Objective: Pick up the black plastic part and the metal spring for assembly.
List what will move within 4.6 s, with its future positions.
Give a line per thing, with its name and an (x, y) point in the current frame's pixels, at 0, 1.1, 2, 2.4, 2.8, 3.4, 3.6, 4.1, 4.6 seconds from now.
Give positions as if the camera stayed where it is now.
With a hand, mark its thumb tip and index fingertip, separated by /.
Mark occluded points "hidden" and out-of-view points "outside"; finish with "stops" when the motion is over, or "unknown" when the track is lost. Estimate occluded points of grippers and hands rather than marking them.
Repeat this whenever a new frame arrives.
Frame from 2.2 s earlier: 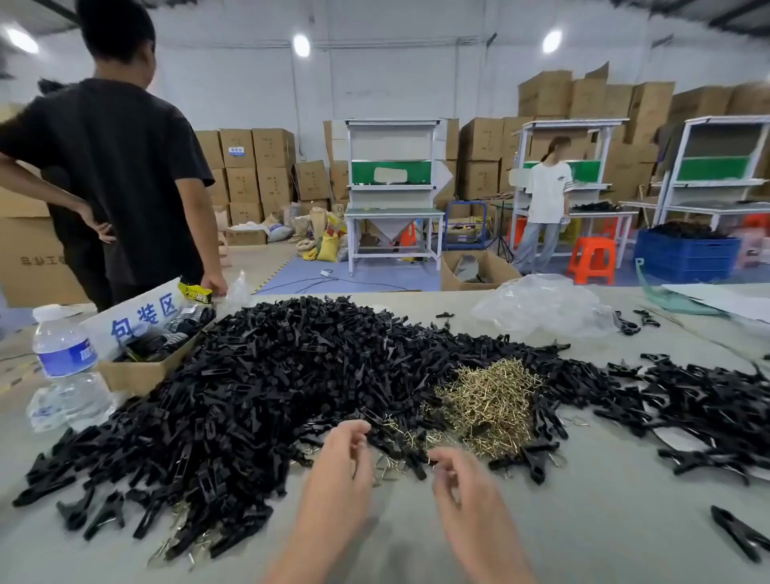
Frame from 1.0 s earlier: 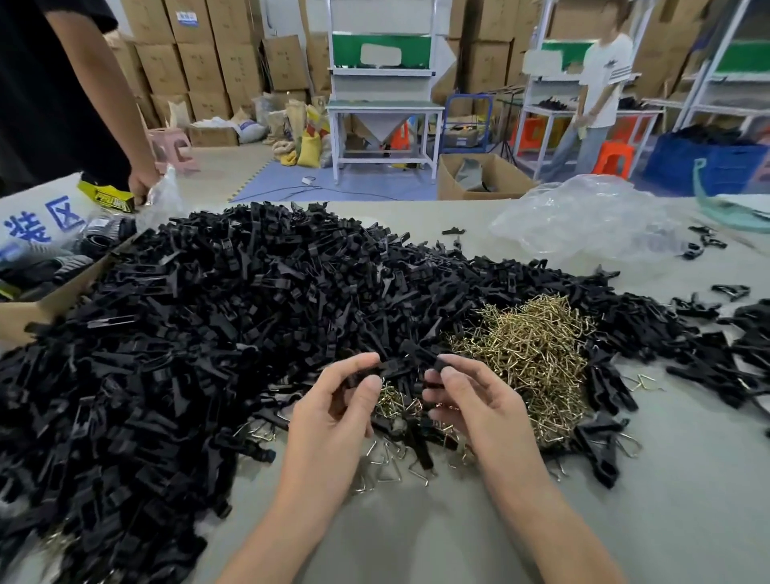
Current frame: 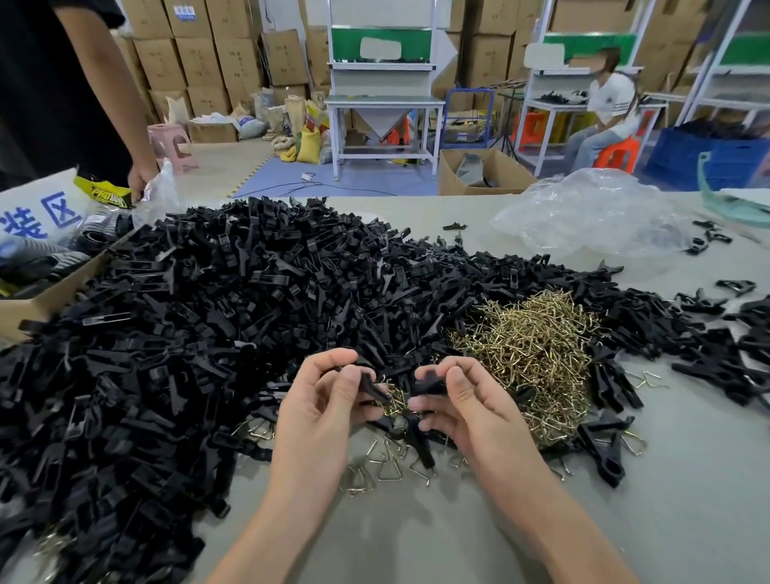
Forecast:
black plastic clip half: (372, 388) (403, 376) (410, 388) (439, 366) (438, 366) (415, 377) (411, 385) (407, 388) (399, 396)
black plastic clip half: (428, 385) (413, 398) (417, 404) (440, 379) (441, 379) (431, 390) (421, 399) (418, 402) (413, 406)
brass wire spring: hidden hidden hidden hidden (376, 458) (410, 412) (411, 409) (407, 409) hidden
left hand: (354, 369)/(360, 359) (396, 395)/(404, 381) (394, 398)/(414, 377) (416, 461)/(403, 429) (407, 465)/(384, 451) (403, 399)/(418, 401) (411, 398)/(414, 406) (406, 397)/(399, 383) (407, 404)/(404, 377)
right hand: (448, 372)/(428, 379) (423, 394)/(415, 361) (429, 390)/(412, 367) (451, 378)/(446, 352) (451, 378)/(446, 352) (441, 384)/(424, 356) (430, 389)/(410, 364) (423, 384)/(409, 365) (422, 396)/(399, 375)

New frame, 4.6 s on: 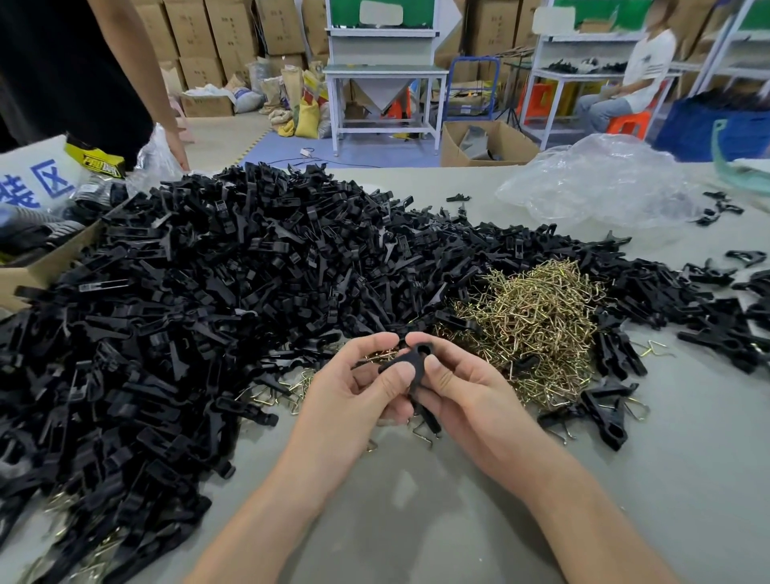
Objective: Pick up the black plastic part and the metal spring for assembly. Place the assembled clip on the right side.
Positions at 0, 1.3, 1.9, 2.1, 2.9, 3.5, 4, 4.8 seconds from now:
black plastic clip half: (402, 361) (413, 352) (676, 315) hidden hidden hidden hidden hidden
black plastic clip half: (416, 371) (427, 362) (688, 324) hidden hidden hidden hidden hidden
black plastic clip half: hidden hidden hidden hidden hidden (343, 364) (335, 348) (353, 342)
black plastic clip half: hidden hidden hidden hidden hidden (376, 375) (388, 352) (385, 369)
left hand: (410, 369)/(407, 342) (423, 365)/(432, 344) (692, 344)/(714, 301) outside (318, 391)/(299, 354) (355, 368)/(339, 344) (351, 355)/(341, 356) (351, 354)/(370, 326)
right hand: (425, 361)/(402, 341) (427, 342)/(416, 331) (699, 317)/(696, 283) outside (376, 380)/(374, 353) (368, 392)/(365, 375) (384, 365)/(392, 355) (396, 356)/(399, 305)

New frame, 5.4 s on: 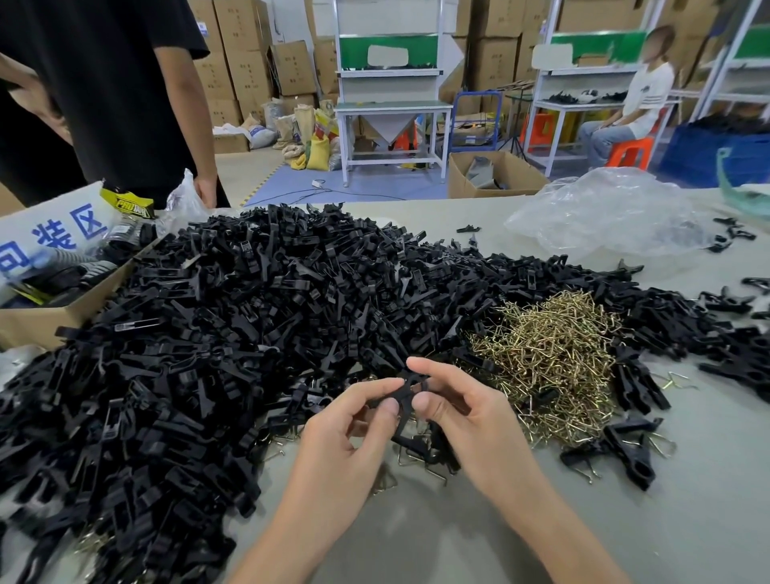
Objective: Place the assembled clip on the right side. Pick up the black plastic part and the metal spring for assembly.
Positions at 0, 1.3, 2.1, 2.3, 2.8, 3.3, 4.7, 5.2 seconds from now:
black plastic clip half: (398, 389) (401, 372) (380, 391) (389, 388) (390, 397) (387, 408) outside hidden
black plastic clip half: (408, 402) (408, 386) (390, 408) (400, 406) (401, 413) (400, 425) outside hidden
brass wire spring: hidden (367, 397) (378, 402) (389, 401) (391, 409) (389, 420) hidden hidden
left hand: (393, 405)/(407, 384) (349, 388)/(364, 392) (368, 396)/(362, 371) (384, 408)/(401, 384) (387, 405)/(409, 385) (389, 422)/(409, 400) outside (392, 416)/(380, 397)
right hand: (410, 396)/(404, 362) (428, 387)/(422, 368) (401, 405)/(403, 386) (413, 392)/(405, 375) (414, 401)/(403, 380) (413, 416)/(403, 396) (768, 362)/(732, 339) (516, 378)/(502, 351)

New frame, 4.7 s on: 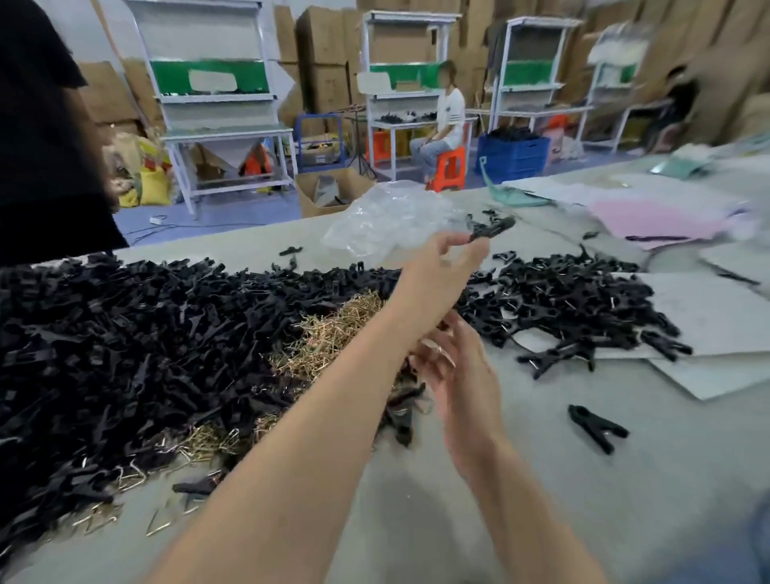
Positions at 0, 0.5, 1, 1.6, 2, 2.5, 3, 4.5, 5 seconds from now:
black plastic clip half: hidden hidden hidden hidden (141, 467) (107, 450) (133, 409) (111, 435) (129, 442)
black plastic clip half: hidden hidden hidden hidden (170, 452) (167, 462) (185, 461) (207, 402) (200, 418)
left hand: (486, 239)/(475, 243) (165, 465)/(158, 449) (130, 477)/(120, 453) (150, 469)/(144, 438) (156, 472)/(146, 459) (128, 460)/(113, 406) (153, 414)/(140, 391) (125, 432)/(130, 412) (114, 422)/(143, 411)
right hand: (453, 321)/(437, 309) (273, 389)/(253, 369) (200, 442)/(185, 435) (204, 435)/(182, 431) (178, 456)/(182, 433) (182, 458)/(187, 448) (174, 463)/(171, 448) (214, 408)/(203, 387) (203, 413)/(202, 370)

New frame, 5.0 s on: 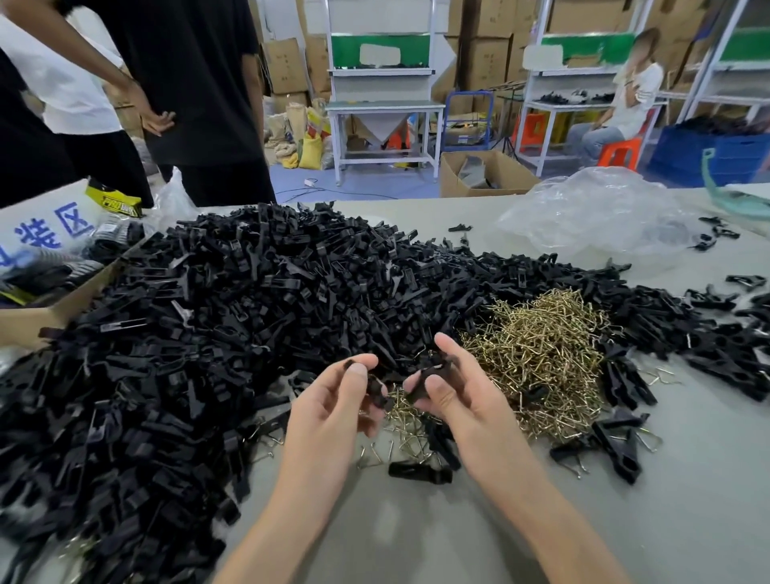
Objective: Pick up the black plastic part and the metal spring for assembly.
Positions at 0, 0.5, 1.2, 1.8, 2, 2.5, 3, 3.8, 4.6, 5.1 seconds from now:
black plastic clip half: (372, 385) (390, 371) (387, 381) (403, 377) (403, 377) (415, 382) (433, 368) (433, 368) (430, 366) (418, 369)
black plastic clip half: (423, 382) (416, 391) (414, 393) (414, 392) (415, 392) (421, 398) (437, 383) stops
brass wire spring: hidden hidden hidden hidden hidden hidden hidden hidden (366, 379) (409, 399)
left hand: (362, 363)/(385, 360) (382, 389)/(385, 346) (383, 393)/(393, 380) (399, 394)/(401, 374) (397, 393)/(403, 376) (399, 399)/(419, 381) (383, 423)/(380, 401) (385, 416)/(387, 414) (366, 381)/(376, 372) (403, 392)/(414, 397)
right hand: (428, 378)/(429, 335) (412, 392)/(408, 349) (409, 394)/(404, 356) (410, 393)/(409, 355) (411, 392)/(409, 353) (418, 388)/(414, 364) (449, 369)/(438, 344) (446, 364)/(437, 343) (446, 365)/(436, 344) (443, 370)/(424, 347)

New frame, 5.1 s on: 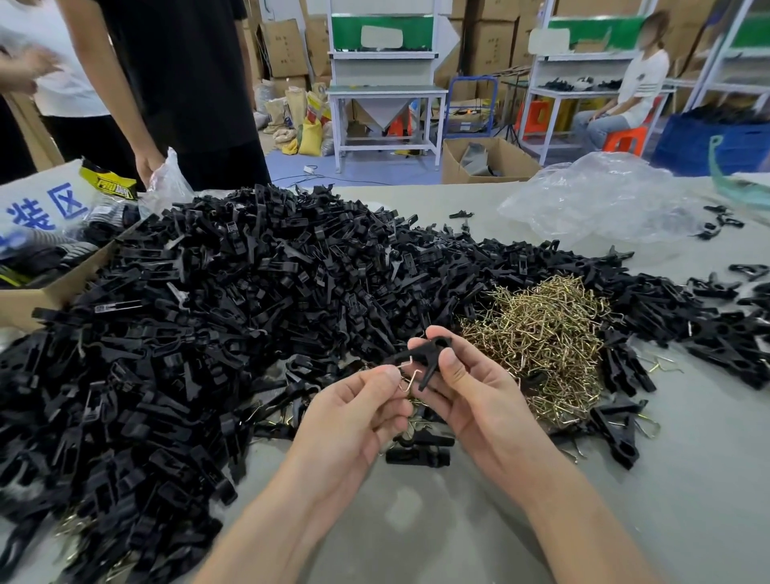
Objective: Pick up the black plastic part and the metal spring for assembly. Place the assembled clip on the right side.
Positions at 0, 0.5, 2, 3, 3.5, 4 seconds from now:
black plastic clip half: (416, 353) (405, 359) (398, 376) (447, 370) outside hidden
black plastic clip half: (430, 366) (416, 374) (411, 387) (442, 381) outside hidden
left hand: (401, 375)/(412, 380) (399, 375)/(415, 382) (400, 382)/(422, 363) (434, 403)/(426, 409) outside (444, 433)/(403, 395)
right hand: (441, 353)/(423, 331) (425, 359)/(409, 338) (427, 371)/(404, 356) (444, 383)/(440, 350) outside (513, 380)/(504, 337)

